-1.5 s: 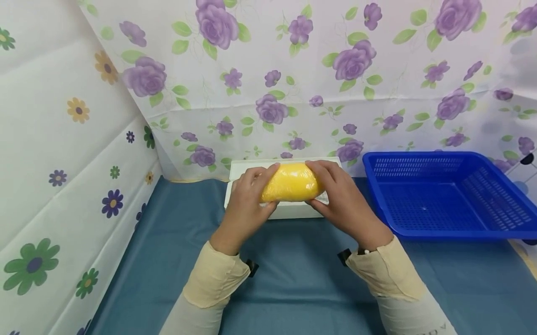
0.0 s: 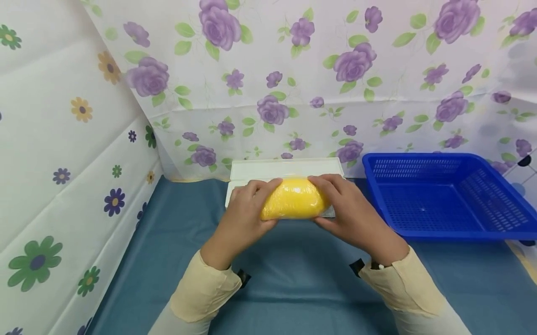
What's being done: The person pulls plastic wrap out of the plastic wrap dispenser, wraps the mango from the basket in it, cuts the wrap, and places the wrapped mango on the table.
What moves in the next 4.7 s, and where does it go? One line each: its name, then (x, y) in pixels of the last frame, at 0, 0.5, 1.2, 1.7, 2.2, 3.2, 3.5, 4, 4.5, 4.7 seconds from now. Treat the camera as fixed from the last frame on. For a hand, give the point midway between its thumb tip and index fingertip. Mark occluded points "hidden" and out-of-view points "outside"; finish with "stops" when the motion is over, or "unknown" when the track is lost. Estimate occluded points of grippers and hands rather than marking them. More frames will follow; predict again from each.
yellow mango in plastic wrap: (294, 199) (294, 220) (292, 231) (291, 229) (291, 224) (291, 223) (291, 226) (291, 226) (303, 226) (282, 225)
left hand: (277, 199) (279, 221) (278, 232) (278, 228) (277, 223) (275, 224) (273, 224) (273, 220) (302, 209) (316, 207)
right hand: (307, 199) (305, 220) (301, 230) (300, 227) (300, 224) (301, 223) (303, 225) (304, 218) (330, 196) (335, 195)

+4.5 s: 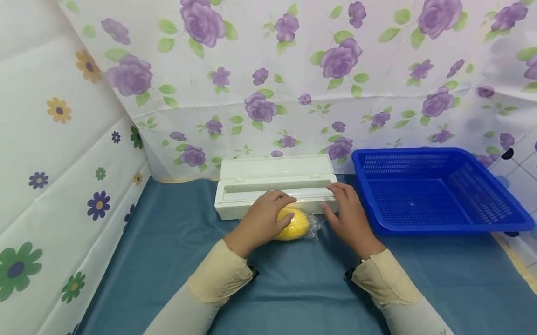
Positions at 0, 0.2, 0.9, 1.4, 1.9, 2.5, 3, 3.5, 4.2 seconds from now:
yellow mango in plastic wrap: (293, 224) (271, 222) stops
left hand: (291, 207) (305, 205) (328, 197) (336, 197) (341, 197) (337, 198) (335, 199) stops
right hand: (320, 194) (325, 192) (330, 190) stops

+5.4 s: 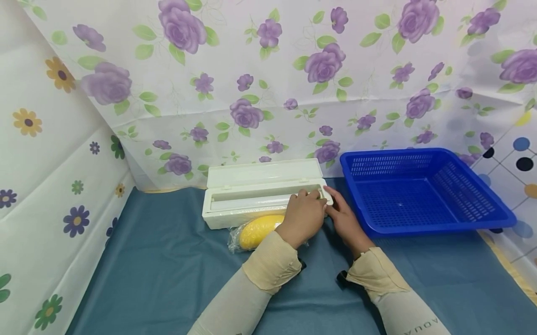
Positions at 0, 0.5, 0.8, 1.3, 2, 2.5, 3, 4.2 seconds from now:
left hand: (322, 203) (320, 203) (320, 204) (318, 204) (312, 206) (308, 203) (305, 201) (302, 200)

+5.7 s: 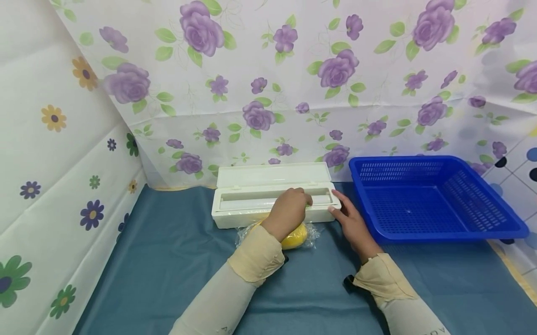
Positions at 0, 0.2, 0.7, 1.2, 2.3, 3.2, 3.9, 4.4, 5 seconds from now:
left hand: (301, 203) (301, 204) (298, 204) (295, 204) (287, 204) (282, 204) stops

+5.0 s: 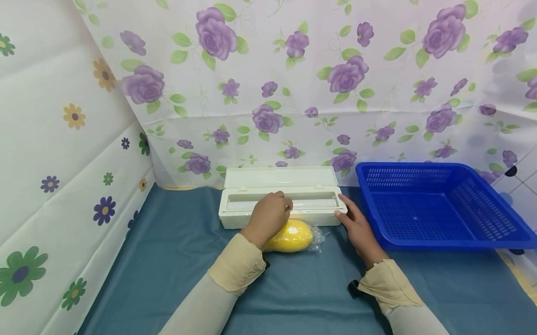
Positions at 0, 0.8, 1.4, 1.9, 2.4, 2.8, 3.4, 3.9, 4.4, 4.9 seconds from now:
left hand: (286, 208) (284, 208) (279, 208) (276, 208) (274, 208) (271, 209) (269, 209) (265, 210) (261, 210) (256, 210)

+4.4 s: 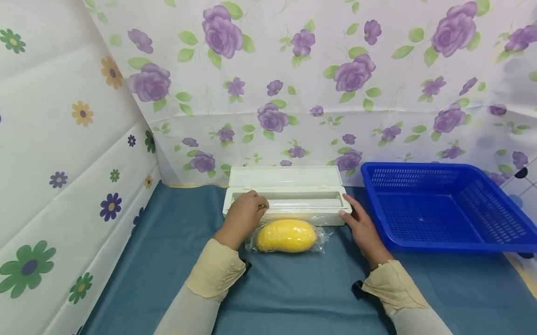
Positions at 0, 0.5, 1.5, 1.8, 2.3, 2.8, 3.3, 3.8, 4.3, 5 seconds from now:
left hand: (265, 209) (260, 208) (256, 208) (254, 208) (252, 208) (247, 209) (245, 209) (242, 209) stops

